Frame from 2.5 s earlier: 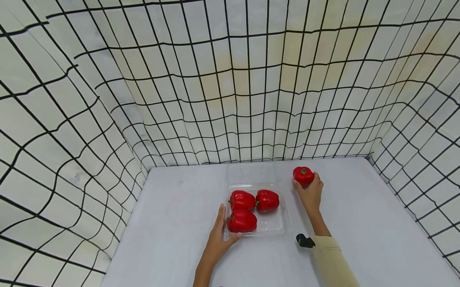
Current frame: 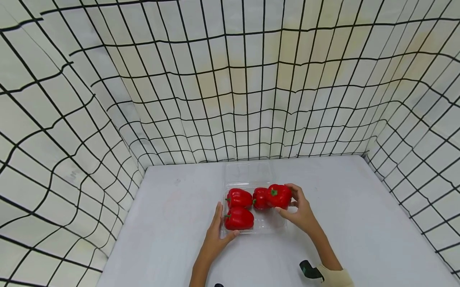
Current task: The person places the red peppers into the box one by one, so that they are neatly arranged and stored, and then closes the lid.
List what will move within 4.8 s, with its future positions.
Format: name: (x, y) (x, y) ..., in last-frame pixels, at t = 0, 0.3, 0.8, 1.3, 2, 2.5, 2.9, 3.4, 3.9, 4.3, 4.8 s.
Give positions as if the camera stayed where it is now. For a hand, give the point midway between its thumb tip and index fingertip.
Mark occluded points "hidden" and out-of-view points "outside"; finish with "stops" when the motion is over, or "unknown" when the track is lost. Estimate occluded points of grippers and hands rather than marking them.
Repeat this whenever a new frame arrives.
red bell pepper: (279, 196) (275, 204) (271, 208) (269, 213) (268, 216) stops
right hand: (272, 197) (268, 205) (263, 208) (260, 211) (258, 214) (257, 214) (255, 215) (257, 214) (258, 213) (260, 210) (271, 192)

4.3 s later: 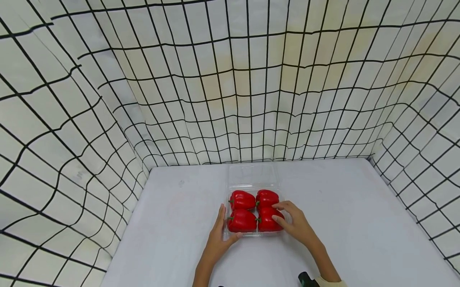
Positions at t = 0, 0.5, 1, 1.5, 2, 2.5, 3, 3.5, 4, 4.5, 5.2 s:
clear plastic box lid: (253, 174) (253, 174) (253, 174) (253, 174) (253, 174) (253, 171) (254, 164) (255, 196) (256, 207) stops
right hand: (263, 212) (275, 195) (283, 176) (275, 178) (271, 178) (271, 174) (274, 177) (277, 188) (279, 194) (280, 202) (282, 231)

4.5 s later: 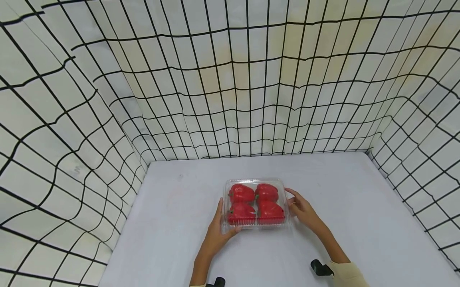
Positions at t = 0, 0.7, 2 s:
right hand: (278, 196) (281, 224) (280, 225)

